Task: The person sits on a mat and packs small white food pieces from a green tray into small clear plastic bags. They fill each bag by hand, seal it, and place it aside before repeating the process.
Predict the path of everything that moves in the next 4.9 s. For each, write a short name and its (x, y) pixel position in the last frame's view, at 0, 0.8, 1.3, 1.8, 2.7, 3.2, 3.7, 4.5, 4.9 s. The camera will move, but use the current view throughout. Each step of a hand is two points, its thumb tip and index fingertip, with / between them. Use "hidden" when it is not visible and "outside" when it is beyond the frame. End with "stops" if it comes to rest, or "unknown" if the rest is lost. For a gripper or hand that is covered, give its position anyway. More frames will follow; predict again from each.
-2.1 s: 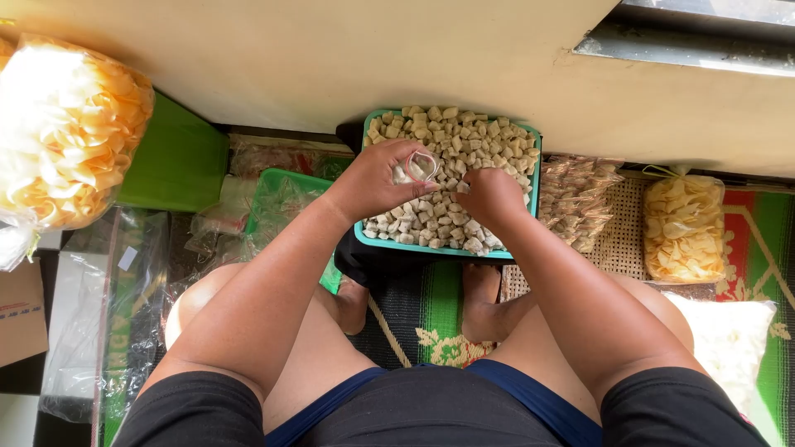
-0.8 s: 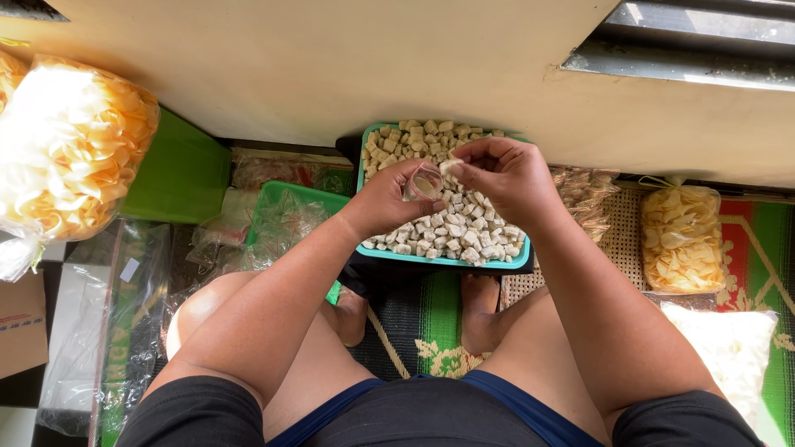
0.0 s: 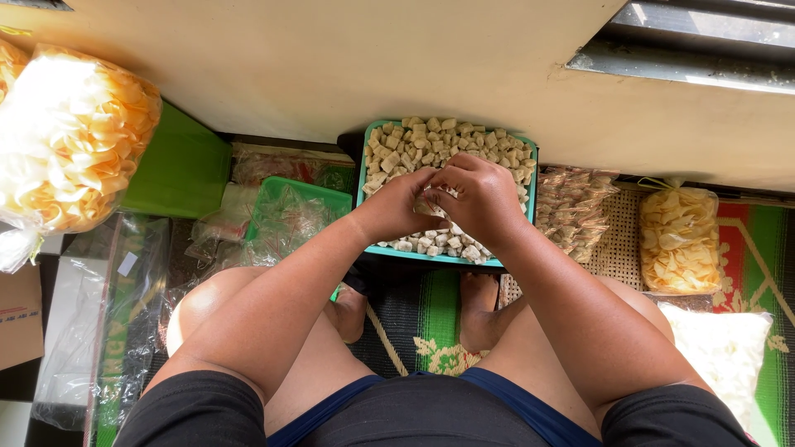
small clear zip bag of white pieces: (429, 201) (414, 179) (418, 183) (421, 192) (426, 210) (424, 208) (414, 185) (410, 189) (406, 202)
small white food piece: hidden hidden hidden hidden (424, 209) (422, 209) (414, 183) (412, 187) hidden
left hand: (447, 225)/(449, 193) (438, 192)/(432, 183) (443, 196)/(437, 181) (444, 212)/(442, 193) (453, 229)/(442, 212) (452, 224)/(442, 214) (442, 198)/(433, 186) (431, 198)/(436, 190) (423, 202)/(438, 201)
right hand: (429, 190)/(436, 187) (471, 162)/(467, 159) (473, 214)/(466, 206) (459, 188)/(457, 180) (427, 211)/(430, 200) (430, 203)/(424, 198) (472, 201)/(469, 196) (454, 200)/(452, 204) (455, 172)/(453, 163)

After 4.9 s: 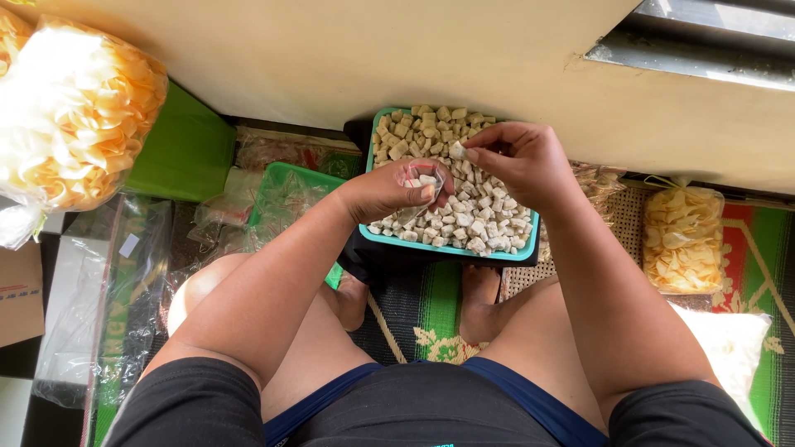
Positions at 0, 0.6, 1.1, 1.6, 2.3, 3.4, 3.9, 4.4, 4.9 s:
small clear zip bag of white pieces: (420, 189) (434, 203) (433, 211) (434, 210) (439, 210) (446, 212) (440, 216) (435, 205) (442, 190)
small white food piece: (457, 150) (438, 200) (436, 199) (434, 198) (440, 192) hidden hidden hidden hidden
left hand: (437, 189)/(451, 188) (454, 215)/(447, 202) (453, 193)/(447, 212) (461, 212)/(458, 205) (464, 203)/(462, 201) (457, 200)/(456, 191) (456, 205)/(457, 188) (451, 186)/(447, 172) (445, 168)/(437, 162)
right hand: (471, 160)/(468, 151) (450, 201)/(441, 202) (445, 223)/(447, 218) (451, 204)/(445, 208) (460, 189)/(454, 188) (459, 184)/(460, 188) (452, 193)/(454, 191) (465, 190)/(462, 189) (442, 169)/(444, 161)

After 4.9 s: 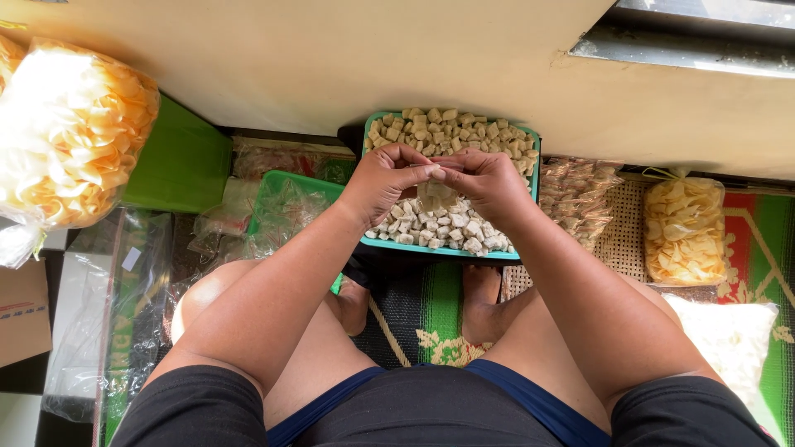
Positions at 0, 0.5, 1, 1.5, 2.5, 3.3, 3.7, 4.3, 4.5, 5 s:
small clear zip bag of white pieces: (434, 191) (433, 186) (541, 155) (696, 261) (594, 250) hidden hidden hidden hidden hidden
left hand: (435, 169)/(428, 164) (427, 168)/(424, 161) (402, 191)/(397, 190) (401, 212)/(397, 208) (375, 206)/(372, 203) (407, 196)/(410, 185) (434, 194)/(434, 168) (425, 167)/(418, 99) (335, 153)/(309, 98) (288, 226)/(279, 218)
right hand: (432, 171)/(433, 163) (437, 172)/(437, 168) (552, 153)/(554, 155) (708, 256)/(707, 261) (606, 256)/(601, 243) (625, 202)/(625, 199) (578, 159)/(577, 144) (515, 218)/(510, 208) (516, 221)/(510, 211) (525, 213)/(519, 201)

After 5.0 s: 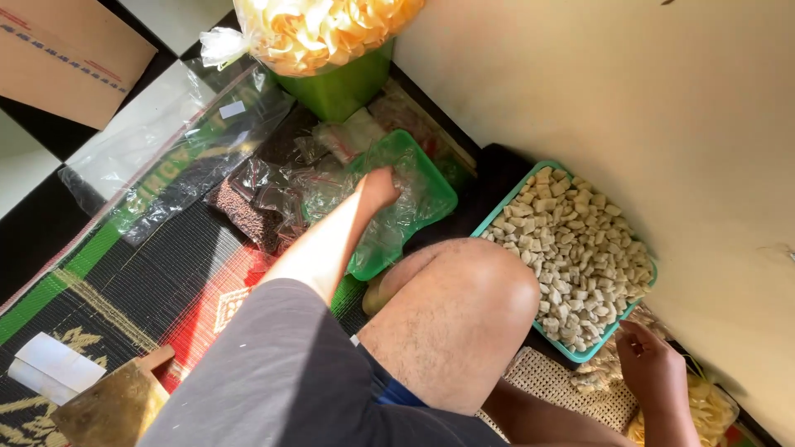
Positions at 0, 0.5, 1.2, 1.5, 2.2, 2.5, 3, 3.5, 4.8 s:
small clear zip bag with red strip: hidden hidden (455, 126) (628, 165) (728, 282) (695, 280) (689, 274) (690, 271) (673, 269)
left hand: (397, 190)/(391, 177) (434, 167)/(416, 159) (439, 146)/(455, 138) (593, 176)/(599, 176) (678, 281)/(686, 282) (652, 273)/(664, 279) (662, 269)/(677, 247) (674, 267)/(671, 255) (615, 265)/(655, 236)
right hand: (624, 339)/(621, 324) (610, 321)/(612, 307) (615, 290)/(617, 278) (670, 273)/(680, 261) (731, 312)/(751, 306) (694, 304)/(701, 301) (703, 296)/(700, 301) (696, 296)/(695, 297) (696, 298)/(692, 295)

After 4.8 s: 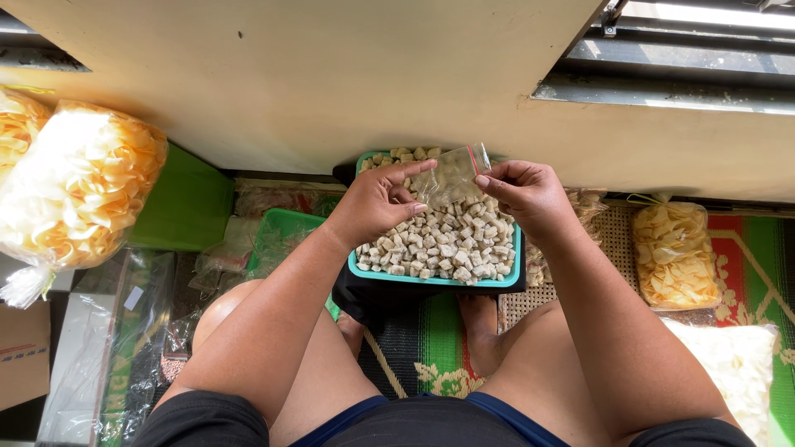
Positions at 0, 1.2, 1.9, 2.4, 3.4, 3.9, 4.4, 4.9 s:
small clear zip bag with red strip: (452, 175) (451, 175) (449, 174) (448, 177) (429, 201) (432, 207) (431, 216) (422, 202)
left hand: (417, 206)/(423, 162) (427, 207)/(432, 154) (427, 203)/(425, 153) (425, 204)/(428, 147) (446, 218)/(435, 176) (443, 228)/(435, 191) (442, 227)/(435, 201) (435, 216)/(423, 188)
right hand: (481, 184)/(482, 183) (480, 185)/(481, 184) (475, 184)/(478, 183) (472, 185)/(478, 173) (439, 209)/(441, 198) (444, 229)/(439, 210) (445, 230)/(433, 203) (450, 220)/(437, 195)

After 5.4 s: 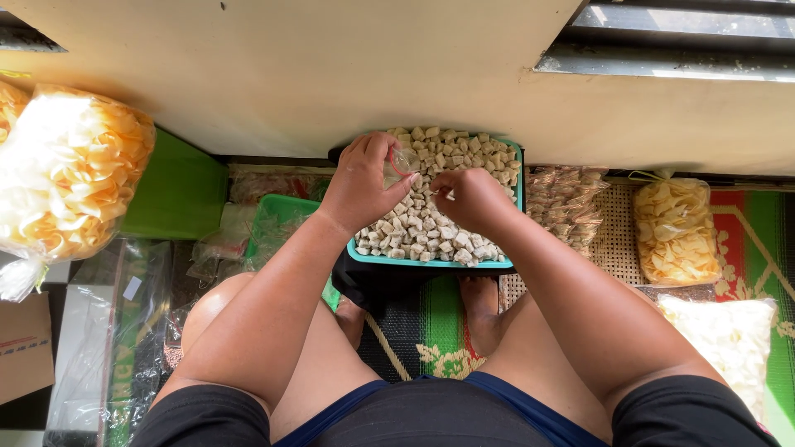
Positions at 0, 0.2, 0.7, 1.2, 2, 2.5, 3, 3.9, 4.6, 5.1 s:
small clear zip bag with red strip: (400, 163) (398, 161) (393, 154) (386, 153) (421, 169) (438, 180) (435, 182) (435, 202) (421, 187) (393, 167)
small white food piece: hidden hidden hidden hidden (436, 156) (445, 169) (438, 179) hidden hidden hidden
left hand: (412, 180)/(398, 151) (411, 180)/(397, 152) (405, 175)/(388, 145) (398, 171)/(380, 142) (433, 183)/(420, 153) (450, 196)/(443, 169) (449, 194)/(442, 168) (436, 214)/(436, 202) (445, 211)/(440, 187) (420, 183)/(406, 161)
right hand: (440, 198)/(431, 190) (419, 212)/(416, 204) (399, 208)/(405, 210) (399, 206)/(403, 208) (441, 165)/(445, 153) (450, 176)/(450, 164) (448, 187)/(447, 177) (435, 200)/(442, 205) (427, 187)/(435, 199) (440, 155)/(441, 163)

